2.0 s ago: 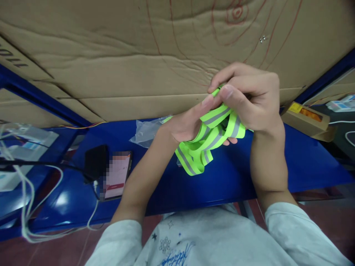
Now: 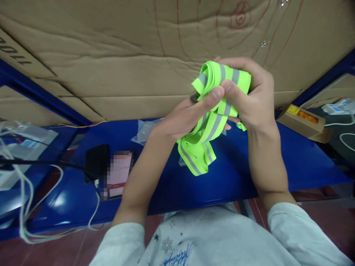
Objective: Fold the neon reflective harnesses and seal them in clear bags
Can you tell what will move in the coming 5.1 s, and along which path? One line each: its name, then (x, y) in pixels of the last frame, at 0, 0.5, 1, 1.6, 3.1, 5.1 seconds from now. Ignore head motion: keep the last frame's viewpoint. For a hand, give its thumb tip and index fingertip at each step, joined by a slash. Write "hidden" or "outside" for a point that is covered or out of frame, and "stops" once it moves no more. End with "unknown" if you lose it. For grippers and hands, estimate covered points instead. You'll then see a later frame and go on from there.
neon reflective harness: (212, 109) (240, 80) (220, 103) (200, 123) (199, 122) (212, 108)
left hand: (222, 84)/(237, 90) (237, 121)/(243, 116) (238, 117)/(242, 128) (208, 87)/(219, 97) unknown
right hand: (217, 85)/(215, 66) (254, 58)/(260, 36) (224, 98)/(246, 53) (244, 81)/(220, 67) (210, 108)/(198, 89) (212, 95)/(201, 80)

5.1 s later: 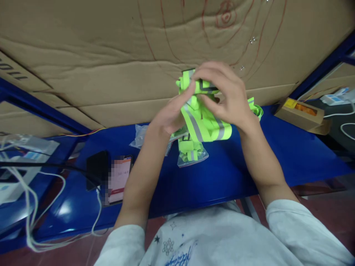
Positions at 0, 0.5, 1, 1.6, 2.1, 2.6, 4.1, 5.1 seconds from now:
neon reflective harness: (202, 109) (205, 111) (215, 91) (226, 85) (227, 81) (225, 84) (207, 95) (210, 110)
left hand: (195, 76)/(213, 81) (207, 112)/(209, 101) (210, 118)/(217, 105) (219, 126)/(221, 111) (224, 126)/(226, 108) (223, 127)/(223, 116) (204, 116)/(211, 89) (170, 148)/(166, 144)
right hand: (200, 97)/(188, 82) (201, 104)/(200, 86) (214, 85)/(215, 77) (229, 68)/(230, 69) (229, 72)/(228, 66) (225, 74)/(223, 68) (207, 112)/(204, 85) (208, 110)/(207, 102)

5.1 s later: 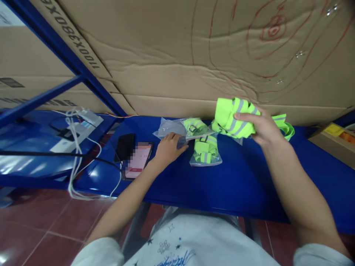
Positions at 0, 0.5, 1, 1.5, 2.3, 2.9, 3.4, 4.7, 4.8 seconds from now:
neon reflective harness: (235, 118) (244, 150) (236, 156) (232, 157) (231, 161) (232, 164) (233, 164) (225, 164) (224, 164)
clear zip bag: (169, 129) (180, 122) (199, 136) (194, 129) (195, 142) (195, 150) (193, 152) (190, 157) (190, 156)
left hand: (186, 145)/(184, 141) (171, 127)/(169, 128) (210, 148)/(208, 150) (216, 161)/(219, 162) (213, 174)/(226, 145) (217, 175)/(227, 147) (218, 173)/(232, 152) (216, 175)/(238, 160) (216, 174)/(235, 156)
right hand: (233, 118)/(234, 110) (245, 148)/(241, 142) (236, 152)/(229, 148) (231, 149)/(225, 150) (227, 157)/(227, 147) (227, 159)/(227, 152) (229, 159)/(231, 151) (220, 173)/(224, 152) (220, 177)/(224, 150)

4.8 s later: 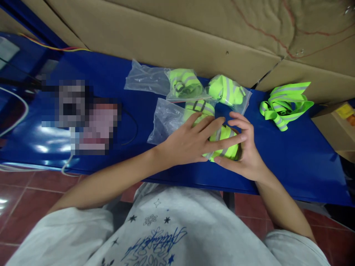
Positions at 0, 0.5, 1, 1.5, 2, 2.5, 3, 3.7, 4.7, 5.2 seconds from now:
neon reflective harness: (223, 143) (219, 139) (216, 146) (209, 155) (214, 159) (207, 168) (201, 167) (204, 162) stops
clear zip bag: (176, 127) (177, 132) (172, 134) (180, 164) (201, 165) (201, 168) (198, 163) (204, 160) (203, 162) (203, 158)
thick black cable: (33, 86) (33, 86) (33, 86) (33, 86) (33, 86) (33, 86) (33, 86) (33, 86) hidden outside
left hand: (207, 151)/(240, 135) (209, 149)/(231, 118) (213, 152)/(237, 121) (220, 173)/(225, 141) (217, 156)/(228, 132) (216, 149)/(228, 127) (216, 142)/(224, 126) (114, 127)/(108, 115) (42, 53)/(53, 53) (125, 88)/(110, 89)
right hand: (214, 158)/(227, 125) (217, 153)/(219, 136) (218, 160)/(218, 149) (209, 156)/(213, 143) (229, 147)/(222, 136) (257, 180)/(221, 157) (222, 172)/(221, 163) (223, 162)/(224, 156) (221, 160)/(219, 153) (220, 160)/(218, 152)

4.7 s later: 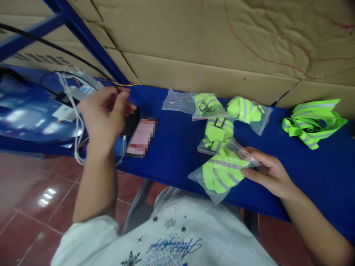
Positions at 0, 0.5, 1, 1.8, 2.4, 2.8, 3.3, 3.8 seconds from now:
neon reflective harness: (223, 171) (223, 170) (221, 174) (214, 168) (213, 174) (207, 173) (210, 173) (210, 168)
clear zip bag: (223, 171) (224, 168) (222, 172) (216, 165) (213, 169) (208, 167) (211, 168) (212, 163)
thick black cable: (67, 53) (121, 82) (147, 91) stops
left hand: (130, 94)/(131, 92) (165, 109)/(154, 110) (205, 173)/(211, 140) (220, 141)/(226, 143) (222, 159)/(227, 152) (221, 154)/(224, 151) (221, 148)/(225, 152) (219, 142)/(227, 149)
right hand: (241, 171)/(239, 165) (240, 172)/(238, 163) (239, 180)/(239, 174) (238, 165)/(237, 161) (232, 157)/(239, 158) (232, 158)/(235, 162) (235, 157)/(244, 162) (238, 156)/(245, 160)

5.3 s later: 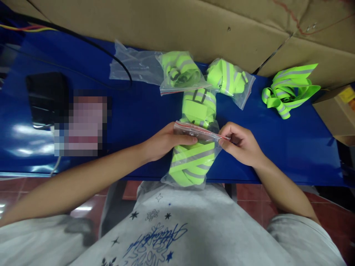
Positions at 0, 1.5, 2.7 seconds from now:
neon reflective harness: (192, 163) (196, 172) (200, 177)
clear zip bag: (193, 155) (195, 164) (199, 171)
left hand: (202, 143)/(209, 134) (206, 163)/(216, 136) (211, 171)/(219, 133)
right hand: (217, 142)/(222, 143) (213, 148)/(215, 149) (209, 154)/(212, 154)

